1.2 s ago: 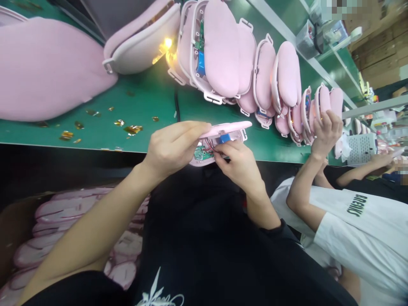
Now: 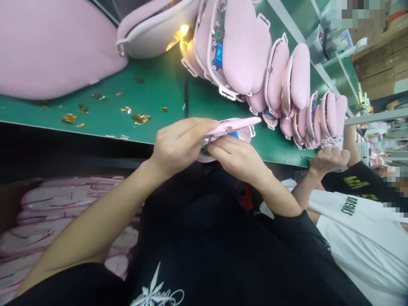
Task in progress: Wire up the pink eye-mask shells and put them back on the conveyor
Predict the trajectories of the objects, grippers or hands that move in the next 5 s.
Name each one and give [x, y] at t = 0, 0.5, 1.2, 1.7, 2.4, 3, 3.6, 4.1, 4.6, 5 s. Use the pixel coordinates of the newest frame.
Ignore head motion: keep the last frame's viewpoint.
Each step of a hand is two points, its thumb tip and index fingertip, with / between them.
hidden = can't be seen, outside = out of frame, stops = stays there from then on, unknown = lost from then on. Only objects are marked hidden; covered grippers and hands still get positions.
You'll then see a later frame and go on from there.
pink eye-mask shell: [228, 136] [232, 135] [236, 135] [233, 132] [218, 141] [263, 148] [325, 162] stops
pink eye-mask shell: hidden hidden hidden hidden [256, 2] [256, 2] [251, 10] [252, 35] outside [234, 146]
left hand: [204, 133]/[221, 125] [205, 138]/[221, 129] [203, 138]/[215, 128] [202, 137]/[213, 126] [215, 169]/[225, 163] [268, 169]/[286, 154] [275, 20]/outside [259, 21]/[259, 6] outside [227, 159]/[253, 128]
right hand: [213, 150]/[206, 154] [215, 148]/[209, 151] [215, 157]/[205, 154] [216, 151]/[207, 152] [250, 165]/[254, 156] [269, 186]/[272, 177] [273, 157]/[264, 160] [320, 163]/[315, 162] [233, 163]/[232, 160] [257, 173]/[259, 164]

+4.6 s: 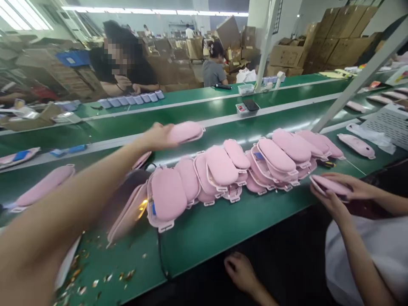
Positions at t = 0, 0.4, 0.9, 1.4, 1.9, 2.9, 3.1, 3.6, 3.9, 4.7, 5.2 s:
pink eye-mask shell: [183, 133] [213, 239] [206, 228] [207, 230] [207, 226] [208, 227] [209, 226] [210, 226] [210, 226] [213, 225] [213, 224]
left hand: [180, 143]/[175, 130] [196, 272]/[200, 228] [186, 240]/[190, 223] [181, 241]/[190, 228] [178, 238]/[185, 228] [177, 242]/[186, 231] [177, 242]/[186, 231] [179, 245]/[189, 232] stops
right hand: [219, 261]/[220, 256] [244, 261]/[240, 249] [226, 240]/[225, 233] [188, 253]/[206, 246] [200, 241]/[201, 243] [204, 243]/[199, 242] [203, 243]/[198, 242] [202, 244]/[198, 242] [197, 247]/[199, 249] [200, 245]/[200, 247] [196, 248]/[198, 250]

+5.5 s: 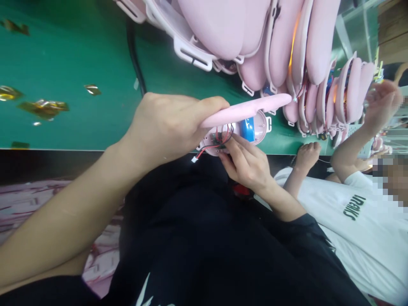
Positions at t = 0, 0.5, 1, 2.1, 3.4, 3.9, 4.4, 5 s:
pink eye-mask shell: [236, 125] [244, 128] [240, 126] [240, 134] [278, 134] stops
pink eye-mask shell: hidden hidden hidden hidden hidden [225, 133] [222, 134] [219, 129]
left hand: [220, 118]/[222, 109] [225, 124]/[230, 112] [210, 119]/[233, 115] [206, 129]/[242, 126] unknown
right hand: [222, 153]/[216, 138] [209, 159]/[200, 157] [234, 143]/[228, 147] [243, 160]/[233, 154] [302, 152]/[302, 143] [239, 166]/[231, 172] [249, 151]/[241, 147] [212, 138]/[210, 147]

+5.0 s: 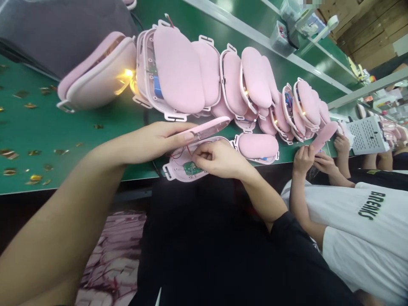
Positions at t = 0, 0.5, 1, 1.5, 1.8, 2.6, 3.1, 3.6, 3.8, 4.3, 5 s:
pink eye-mask shell: [198, 151] [195, 150] [197, 149] [199, 150] [198, 150] [200, 150] [203, 150] [201, 151] [201, 150] [189, 148] [193, 144]
left hand: [201, 135]/[205, 132] [199, 140]/[206, 135] [193, 148]/[205, 132] [195, 151]/[205, 137] [193, 155]/[200, 140] [194, 153]/[202, 140] [194, 157]/[203, 142] [192, 156]/[202, 144] [192, 156]/[202, 144] [177, 139]/[190, 144] [187, 134]/[199, 130]
right hand: [196, 159]/[196, 166] [191, 157]/[187, 165] [189, 154]/[189, 153] [198, 157]/[196, 161] [194, 159]/[187, 161] [190, 160]/[185, 157] [199, 157]/[195, 156] [199, 159]/[196, 159] [200, 164]/[194, 164] [189, 165]/[191, 163] [191, 172]/[195, 174]

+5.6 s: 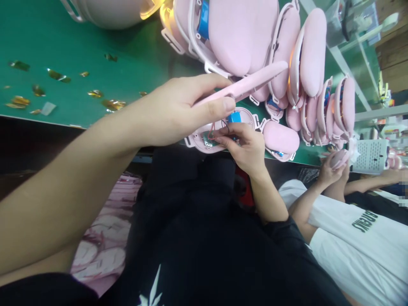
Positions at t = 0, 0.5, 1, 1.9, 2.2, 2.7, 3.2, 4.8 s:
pink eye-mask shell: [229, 116] [228, 116] [229, 117] [232, 110] [232, 110] [231, 109] [225, 121] [275, 140]
left hand: [238, 101]/[237, 98] [236, 102]/[234, 102] [234, 106]/[233, 105] [224, 111]/[227, 102] [221, 107]/[226, 99] [221, 109]/[225, 98] [223, 122]/[229, 101] [272, 155]/[285, 132]

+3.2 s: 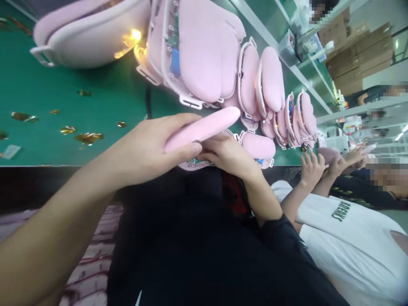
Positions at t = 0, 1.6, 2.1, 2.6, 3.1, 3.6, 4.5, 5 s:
pink eye-mask shell: [204, 139] [253, 148] [252, 143] stops
pink eye-mask shell: hidden [288, 50] [256, 41] [218, 155] [198, 153] [188, 147] [186, 142] [186, 142]
left hand: [199, 144]/[204, 122] [252, 162]/[260, 141] [277, 57]/[264, 39] [204, 166]/[221, 143] [223, 148]/[218, 128] [199, 158]/[202, 124] [150, 125]/[169, 121] [150, 126]/[171, 123]

